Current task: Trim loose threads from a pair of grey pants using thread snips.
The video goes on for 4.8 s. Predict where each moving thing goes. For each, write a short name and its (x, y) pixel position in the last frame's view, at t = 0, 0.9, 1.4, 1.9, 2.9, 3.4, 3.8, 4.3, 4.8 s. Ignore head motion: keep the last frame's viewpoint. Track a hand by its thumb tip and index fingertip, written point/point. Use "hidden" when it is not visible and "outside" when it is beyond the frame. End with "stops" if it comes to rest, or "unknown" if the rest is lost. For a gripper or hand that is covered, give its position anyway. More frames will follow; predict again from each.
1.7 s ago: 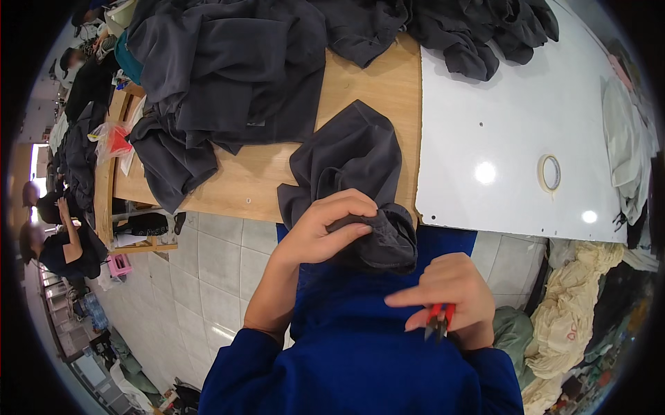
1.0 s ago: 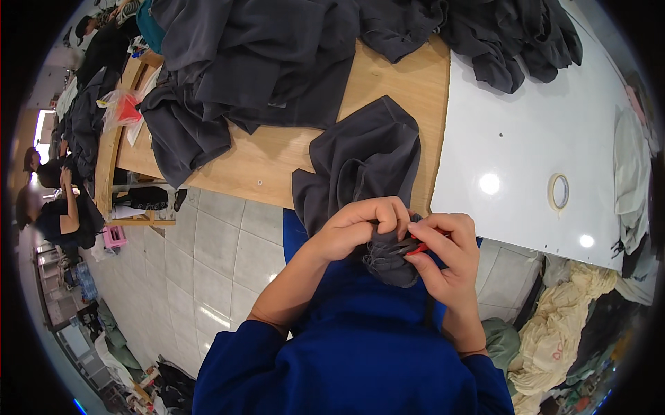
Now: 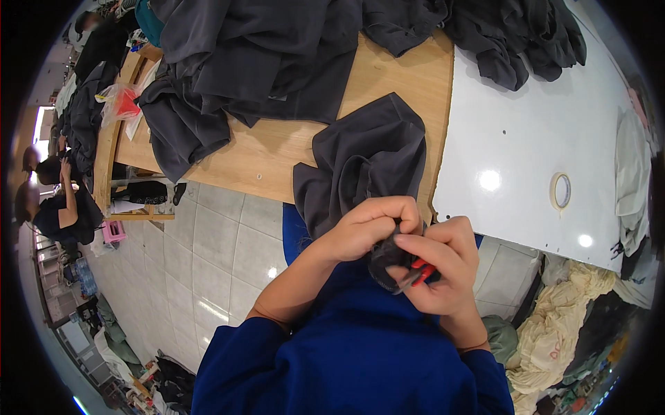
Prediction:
grey pants: (368, 167) (376, 170) (381, 172) stops
red thread snips: (417, 274) (426, 246) (424, 248) stops
left hand: (394, 230)/(397, 235) (386, 227)/(382, 232) (393, 231)/(388, 237) stops
right hand: (398, 268)/(400, 243) (415, 254)/(434, 232) (409, 255)/(428, 238) (411, 256)/(429, 240) (416, 258)/(435, 244) (412, 261)/(429, 246) stops

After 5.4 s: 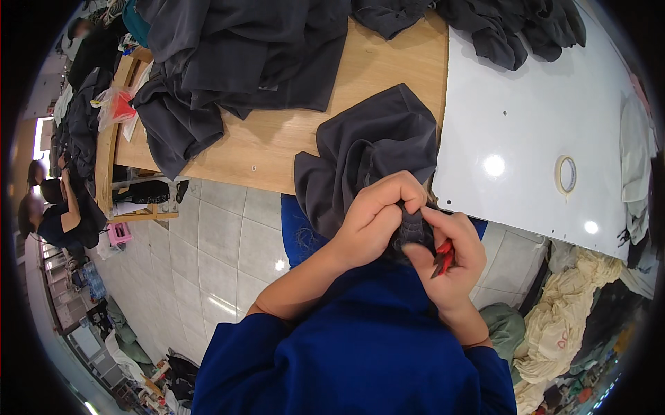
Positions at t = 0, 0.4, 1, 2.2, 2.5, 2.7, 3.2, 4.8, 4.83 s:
red thread snips: (444, 257) (427, 312) (429, 232) (459, 265) (460, 288) (465, 242) (452, 228) (443, 260) (442, 263)
left hand: (399, 213)/(408, 218) (382, 205)/(394, 208) (392, 210)/(399, 219) (403, 216)/(420, 213) (390, 204)/(412, 197) (397, 209)/(418, 201) (403, 213)/(420, 207) (418, 218)/(422, 204) (416, 216)/(420, 203)
right hand: (399, 252)/(423, 218) (381, 295)/(396, 273) (415, 242)/(432, 217) (419, 238)/(432, 225) (413, 301)/(425, 276) (433, 274)/(461, 201) (434, 240)/(451, 207) (434, 221)/(445, 215) (431, 224)/(443, 219)

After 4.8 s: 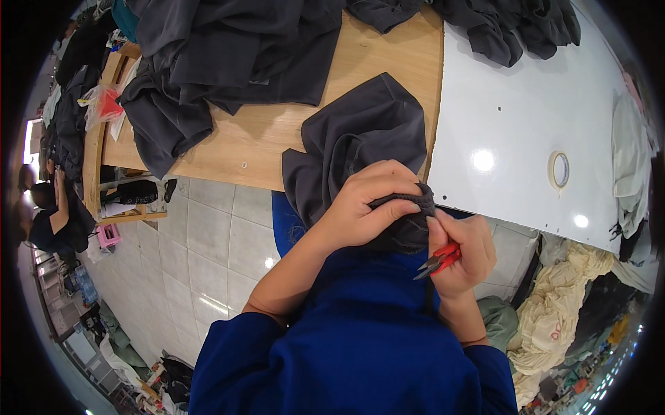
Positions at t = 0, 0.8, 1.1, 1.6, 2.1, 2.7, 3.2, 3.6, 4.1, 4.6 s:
red thread snips: (441, 259) (439, 234) (435, 238) (433, 242) (438, 245) (435, 247) (407, 284) (438, 258) (439, 245) (434, 253)
left hand: (414, 212)/(417, 199) (387, 221)/(397, 217) (391, 229)/(402, 224) (393, 232)/(403, 228) (394, 237)/(403, 231) unknown
right hand: (429, 220)/(442, 214) (427, 247)/(445, 216) (421, 251)/(438, 221) (422, 257)/(436, 229) (429, 257)/(444, 233) (428, 259)/(442, 235) (389, 255)/(392, 235) (420, 288)/(423, 240) (400, 252)/(420, 210) (402, 232)/(412, 216)

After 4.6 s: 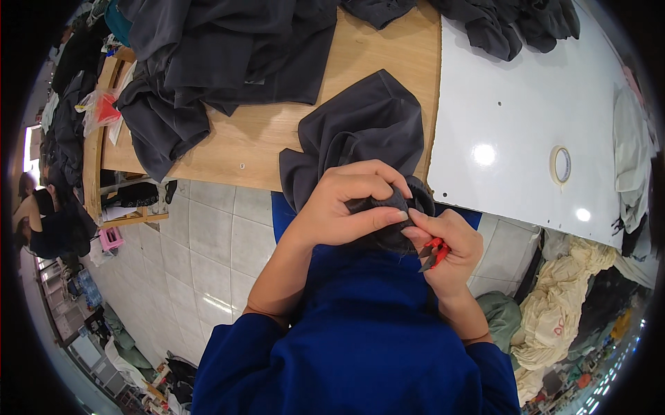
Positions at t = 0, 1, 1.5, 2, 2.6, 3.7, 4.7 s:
red thread snips: (434, 253) (431, 259) (452, 228) (429, 229) (442, 228) (423, 299) (426, 233)
left hand: (396, 226)/(386, 209) (395, 220)/(402, 213) (384, 205)/(399, 211) (388, 206)/(406, 213) (383, 207)/(400, 211) (390, 216)/(403, 219) (383, 191)/(399, 199)
right hand: (402, 231)/(411, 215) (393, 251)/(407, 214) (433, 237)/(443, 212) (415, 242)/(429, 210) (420, 246)/(438, 210) (390, 309)/(407, 267) (413, 242)/(423, 212)

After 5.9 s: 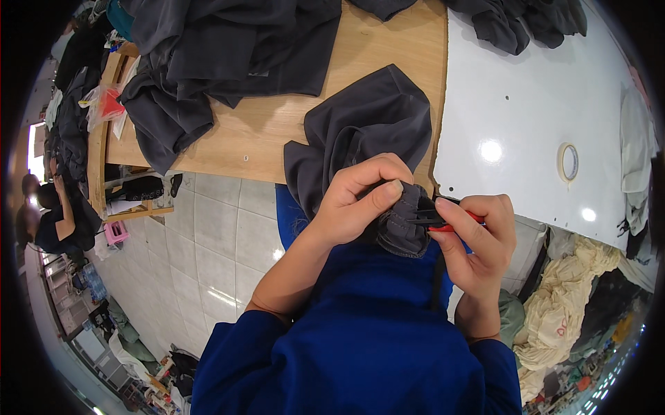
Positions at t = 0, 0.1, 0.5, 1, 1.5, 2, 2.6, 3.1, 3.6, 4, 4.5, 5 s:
red thread snips: (439, 220) (440, 220) (439, 221) (436, 224) (439, 225) (430, 229) (435, 213) (437, 213) (444, 219) (444, 218) (448, 220) (464, 223)
left hand: (399, 190)/(409, 195) (401, 190)/(409, 194) (404, 193)/(409, 195) (409, 196)/(414, 195) (405, 195)/(411, 194) (398, 181)/(413, 192) (399, 160)/(415, 165) (401, 162)/(415, 166) (403, 166)/(416, 171) (407, 170)/(420, 173) (408, 172)/(420, 174) (408, 177)/(418, 181)
right hand: (430, 234)/(438, 205) (431, 235)/(439, 205) (432, 235)/(436, 206) (430, 237)/(432, 208) (430, 241)/(437, 211) (420, 244)/(424, 212) (424, 225)/(433, 195) (428, 225)/(439, 196) (435, 230)/(445, 200) (435, 230)/(444, 201) (439, 231)/(448, 202) (444, 234)/(456, 200)

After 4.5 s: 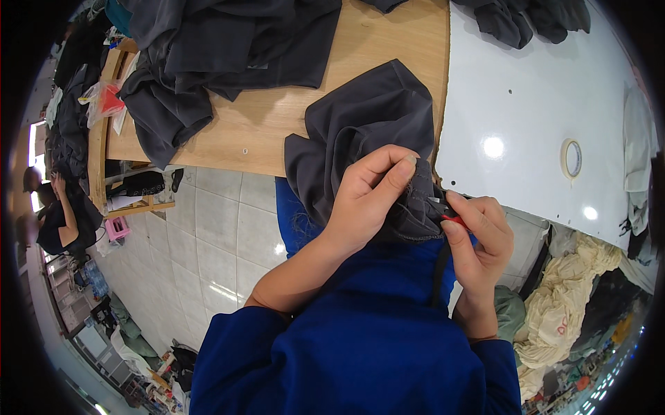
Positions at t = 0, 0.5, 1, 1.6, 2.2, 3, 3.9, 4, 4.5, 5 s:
grey pants: (365, 136) (365, 136) (365, 137) (366, 138) (365, 138) (364, 127) (364, 117) (365, 117) (362, 121) (362, 129)
red thread snips: (450, 214) (466, 217) (449, 223) (441, 224) (456, 233) (458, 276) (443, 247) (448, 256) (468, 225) (456, 232)
left hand: (409, 164)/(421, 166) (409, 169)/(420, 173) (406, 175)/(419, 180) (402, 172)/(421, 181) (406, 180)/(419, 185) (407, 161)/(405, 152) (413, 167)/(416, 141) (414, 168)/(417, 141) (412, 183)/(403, 106) (413, 215)/(422, 131)
right hand: (441, 225)/(450, 195) (446, 228)/(458, 193) (441, 232)/(450, 204) (431, 235)/(443, 212) (435, 243)/(452, 212) (407, 274)/(429, 244) (415, 217)/(430, 195) (413, 215)/(424, 196) (448, 250)/(474, 193) (443, 249)/(455, 210)

